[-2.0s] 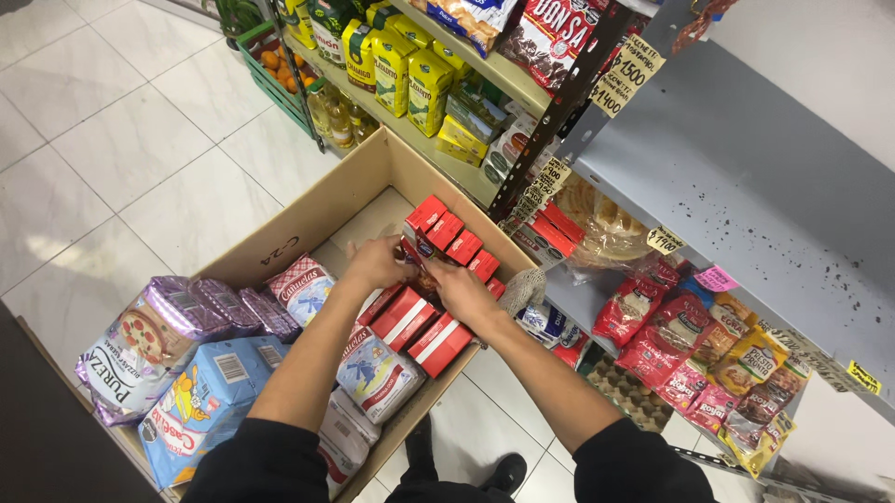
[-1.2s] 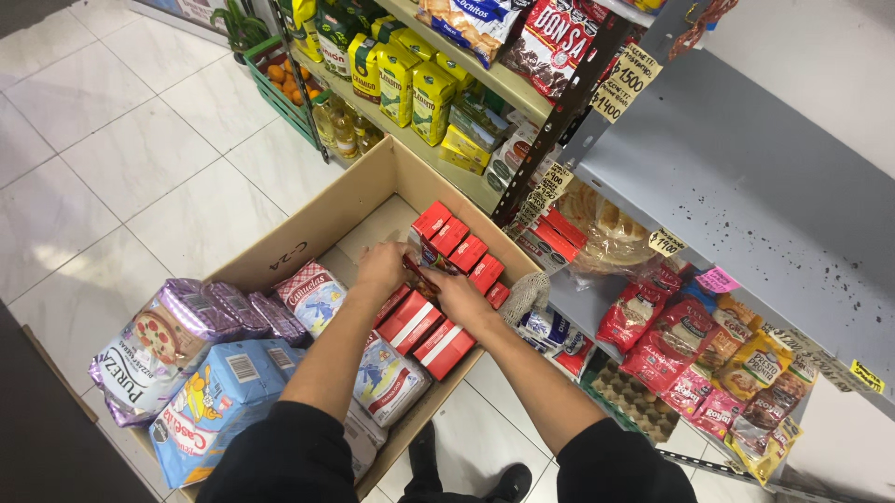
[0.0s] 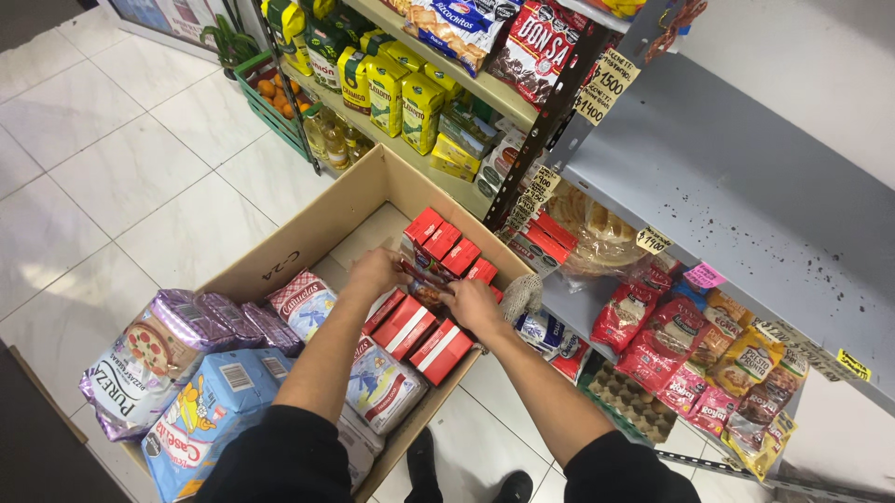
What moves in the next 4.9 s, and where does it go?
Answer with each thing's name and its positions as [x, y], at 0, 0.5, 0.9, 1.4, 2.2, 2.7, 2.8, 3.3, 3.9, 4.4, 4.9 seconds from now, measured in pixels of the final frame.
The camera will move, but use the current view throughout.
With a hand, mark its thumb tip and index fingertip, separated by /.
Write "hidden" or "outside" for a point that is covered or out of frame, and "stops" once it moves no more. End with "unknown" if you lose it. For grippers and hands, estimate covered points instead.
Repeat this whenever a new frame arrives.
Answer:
dark red sauce pouch: hidden outside outside outside outside outside outside [517, 237] [380, 227] [380, 261] [378, 260]
left hand: [409, 280]/[408, 270] [403, 253]/[418, 250] [672, 315]/[674, 304] outside outside [891, 290]/[893, 276] [853, 325]/[870, 301] [524, 316]/[509, 260] [393, 258]/[370, 206] [390, 271]/[373, 247] [383, 261]/[368, 243]
right hand: [441, 299]/[450, 299] [463, 304]/[464, 303] [741, 387]/[726, 394] outside outside outside [846, 310]/[891, 285] [502, 278]/[509, 249] [375, 244]/[381, 232] [400, 272]/[398, 265] [399, 271]/[398, 270]

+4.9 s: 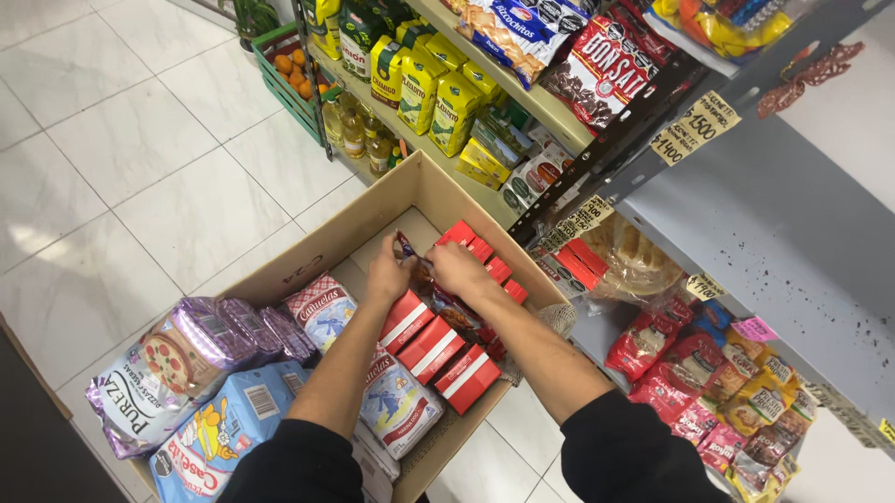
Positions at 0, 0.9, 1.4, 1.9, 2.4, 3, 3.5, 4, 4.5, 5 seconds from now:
dark red sauce pouch: [410, 256] [430, 284] stops
blue can with gold lid: outside outside outside outside outside [570, 410] [370, 301] [384, 322] [387, 323] [395, 319]
left hand: [414, 257]/[399, 236] [641, 352]/[669, 341] outside outside outside [549, 426]/[542, 377] [494, 414]/[478, 375] [495, 414]/[482, 393] [495, 410]/[475, 375] [515, 413]/[500, 381]
right hand: [432, 270]/[429, 268] [660, 423]/[658, 414] outside outside outside [568, 430]/[565, 389] [374, 323]/[372, 287] [392, 337]/[376, 307] [390, 327]/[379, 309] [487, 330]/[483, 317]

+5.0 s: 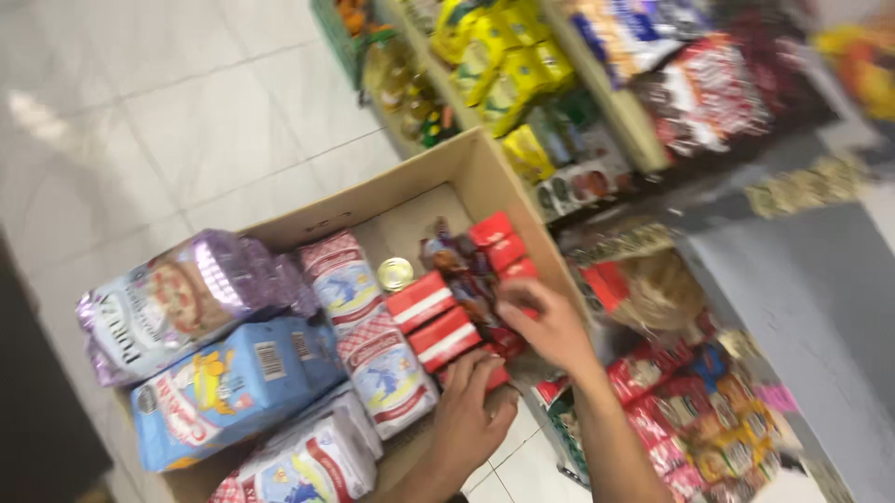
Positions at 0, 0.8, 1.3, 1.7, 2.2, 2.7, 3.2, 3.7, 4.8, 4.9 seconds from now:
blue can with gold lid: outside outside outside outside [522, 348] [388, 279] [395, 289] [405, 289] stops
left hand: [510, 398]/[502, 362] outside outside outside [483, 399]/[471, 355] [484, 417]/[466, 374] [490, 419]/[468, 374] [501, 407]/[478, 368] outside outside
right hand: [502, 307]/[500, 293] outside outside outside [498, 364]/[506, 308] [394, 296]/[392, 260] [397, 308]/[393, 264] [464, 326]/[478, 321] outside outside

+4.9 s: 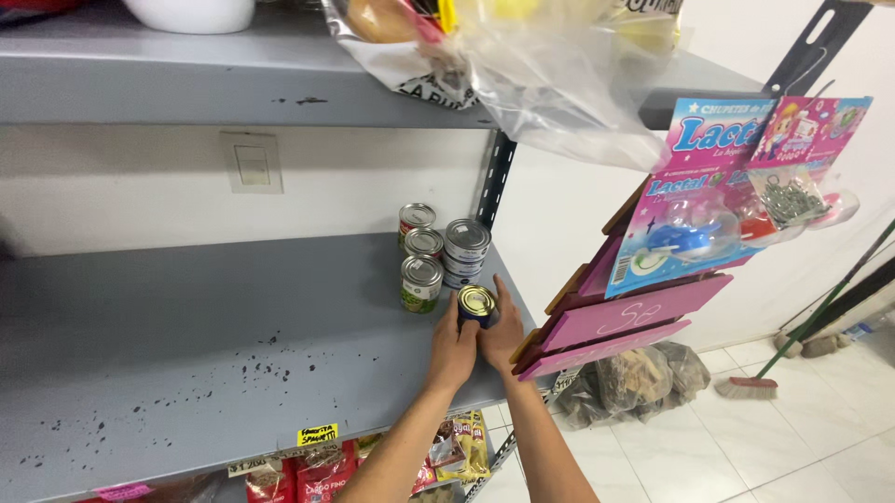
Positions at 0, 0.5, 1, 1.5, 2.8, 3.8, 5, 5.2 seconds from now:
blue can with gold lid: [475, 305] [463, 336] outside outside outside outside outside hidden
blue can with gold lid: [469, 314] [469, 314] [469, 314] hidden hidden [486, 314] outside outside
left hand: [470, 319]/[451, 290] [453, 349]/[440, 316] outside outside outside [486, 326]/[466, 293] outside outside
right hand: [470, 326]/[496, 275] [452, 350]/[477, 304] outside outside outside [479, 330]/[490, 286] outside outside

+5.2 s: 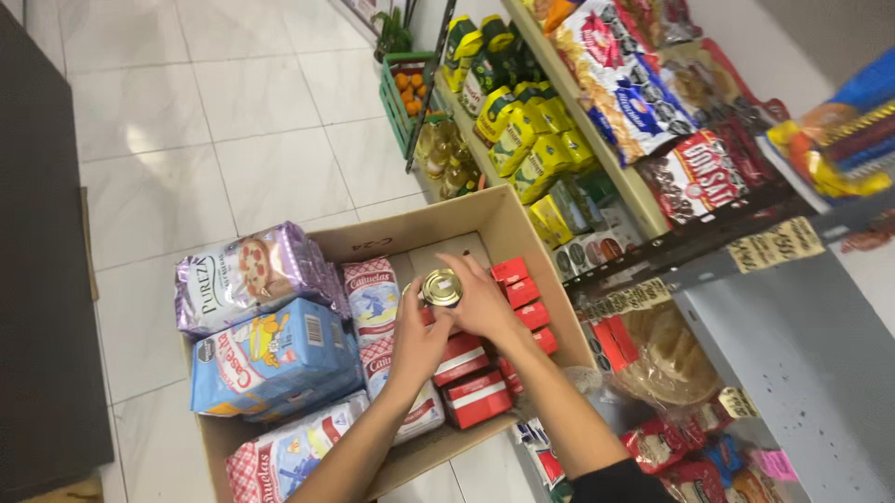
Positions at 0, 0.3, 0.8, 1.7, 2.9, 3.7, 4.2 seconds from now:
blue can with gold lid: [442, 289] [412, 291] [412, 294] hidden hidden [418, 309] [418, 309]
wide silver can with white label: outside outside outside outside outside [783, 476] [587, 344]
left hand: [447, 316]/[422, 276] [436, 327]/[405, 290] [442, 330]/[412, 293] outside outside [726, 498]/[760, 455] [561, 383]/[564, 331]
right hand: [432, 316]/[438, 258] [411, 313]/[418, 280] [413, 305]/[422, 280] outside outside [707, 486]/[767, 453] [563, 374]/[583, 338]

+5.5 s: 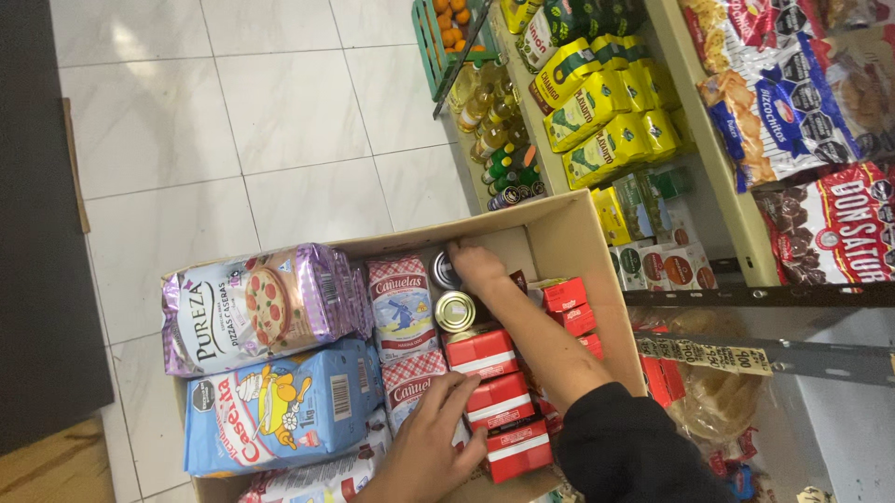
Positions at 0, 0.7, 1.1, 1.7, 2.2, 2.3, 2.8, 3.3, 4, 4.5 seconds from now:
wide silver can with white label: outside outside outside outside outside outside outside outside outside [566, 387]
left hand: [480, 428]/[478, 377] [495, 444]/[497, 392] outside/[621, 480] outside outside outside outside outside outside [563, 430]/[548, 365]
right hand: [467, 285]/[455, 250] [468, 275]/[460, 265] [618, 436]/[625, 412] outside outside outside outside outside outside [551, 417]/[586, 353]

